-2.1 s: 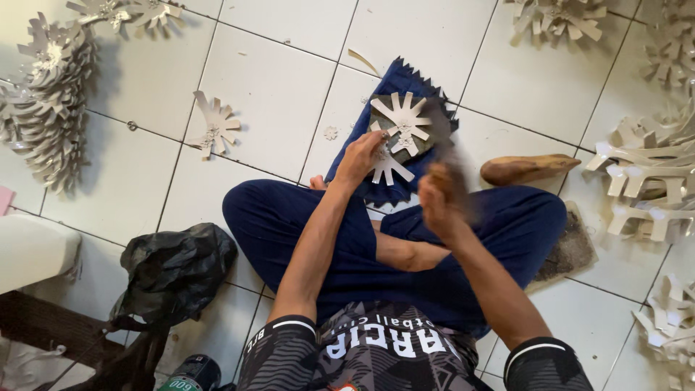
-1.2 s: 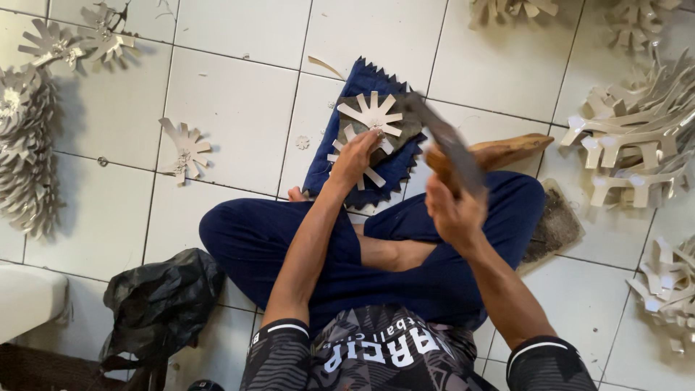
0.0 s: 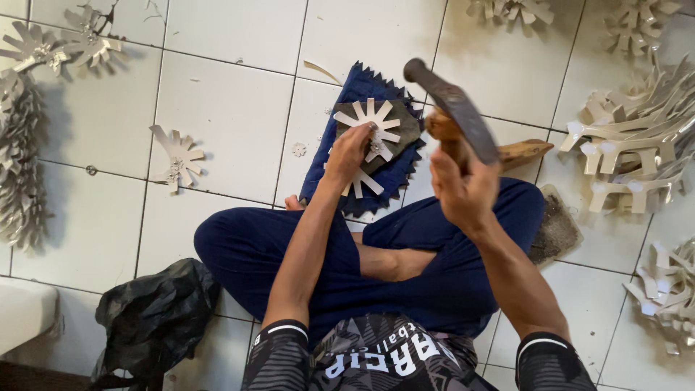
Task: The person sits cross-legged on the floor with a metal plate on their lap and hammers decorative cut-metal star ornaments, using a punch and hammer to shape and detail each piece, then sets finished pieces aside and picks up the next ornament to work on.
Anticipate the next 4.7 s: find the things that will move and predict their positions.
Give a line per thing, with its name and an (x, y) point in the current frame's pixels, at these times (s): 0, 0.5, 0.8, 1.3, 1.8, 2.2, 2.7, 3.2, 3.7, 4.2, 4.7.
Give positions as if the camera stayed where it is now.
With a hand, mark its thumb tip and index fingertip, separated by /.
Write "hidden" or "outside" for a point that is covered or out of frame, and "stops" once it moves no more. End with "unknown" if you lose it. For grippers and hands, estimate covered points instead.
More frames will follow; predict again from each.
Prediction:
hammer with wooden handle: (451, 125) (409, 162) (426, 142) (442, 138) (489, 149) (406, 132) (407, 136) stops
small metal punch: (371, 128) (368, 124) (333, 149) (332, 107) (396, 52) (301, 139) (130, 239) hidden hidden hidden hidden
fan-shaped star cutout: (369, 125) (369, 125) (369, 125) (372, 126) (457, 61) (472, 42) stops
fan-shaped star cutout: (359, 177) (359, 177) (359, 177) (371, 135) (476, 61) hidden hidden hidden hidden hidden hidden
pile of star cutouts: (18, 163) (18, 163) (18, 163) (18, 163) (18, 163) (18, 163) (18, 163) (18, 163) (16, 150) (99, 141) (171, 165)
left hand: (366, 137)/(371, 124) (367, 129)/(370, 120) (340, 160)/(329, 156) (345, 115)/(334, 109) (427, 71)/(407, 65) (315, 146)/(307, 142) (150, 225)/(154, 225) (67, 153)/(50, 181) outside (116, 124)/(53, 136) (72, 160)/(40, 188)
right hand: (441, 156)/(437, 166) (402, 179)/(412, 177) (417, 156)/(419, 173) (431, 149)/(426, 167) (469, 155)/(454, 163) (402, 154)/(411, 152) (396, 161)/(418, 144) (254, 174)/(246, 145) (215, 185)/(200, 142) (214, 177)/(199, 151) (273, 164)/(278, 153)

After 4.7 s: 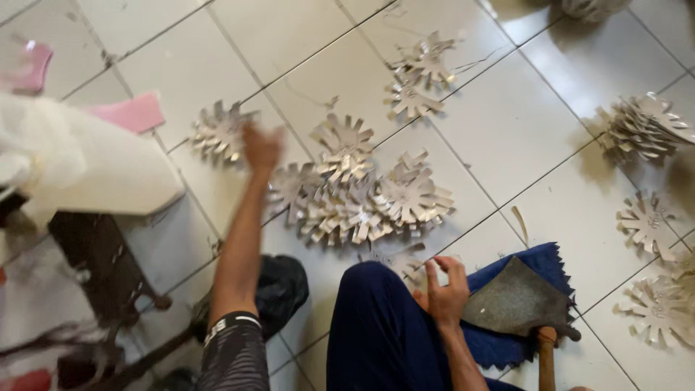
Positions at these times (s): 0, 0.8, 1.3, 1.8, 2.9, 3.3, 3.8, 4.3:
hammer with wooden handle: (547, 345) (547, 345) (547, 345) (547, 345) (547, 345) (547, 345) (568, 350) (553, 333)
small metal punch: hidden hidden hidden hidden (409, 201) (422, 222) (459, 257) (448, 257)
fan-shaped star cutout: (427, 61) (442, 96) (479, 179) (469, 171) (535, 196) (520, 296) (521, 292) (515, 300)
fan-shaped star cutout: (413, 99) (429, 117) (467, 194) (417, 201) (450, 218) (453, 245) (476, 291) (476, 291)
fan-shaped star cutout: (220, 133) (233, 129) (384, 178) (372, 195) stops
left hand: (284, 124)/(242, 118) (234, 151)/(229, 154) (369, 198)/(357, 186) (404, 206)/(388, 189) (428, 208)/(417, 208) (437, 233)/(430, 228) (469, 274)/(460, 267) (461, 282)/(449, 268)
right hand: (427, 261)/(437, 256) (432, 135)/(441, 120) (471, 204)/(481, 191) (514, 337)/(519, 332) (545, 230)/(547, 224) (556, 308)/(570, 293) (532, 333)/(552, 346) (522, 319)/(536, 323)

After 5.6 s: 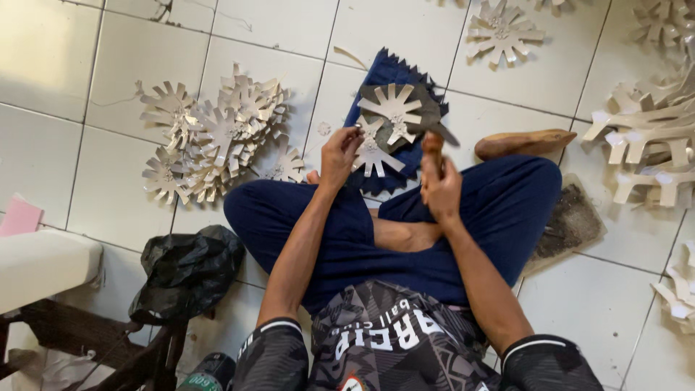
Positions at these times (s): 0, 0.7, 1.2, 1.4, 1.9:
hammer with wooden handle: (433, 147) (410, 155) (395, 166) (415, 164) (421, 141)
small metal punch: (356, 130) (370, 141) (372, 140) (365, 130) (373, 129)
left hand: (360, 139)/(359, 131) (370, 148)/(373, 139) (369, 154)/(376, 144) (365, 137)/(367, 130) (371, 139)/(374, 129)
right hand: (426, 158)/(426, 166) (402, 167)/(407, 171) (395, 184)/(405, 177) (408, 180)/(417, 175) (414, 169)/(417, 175)

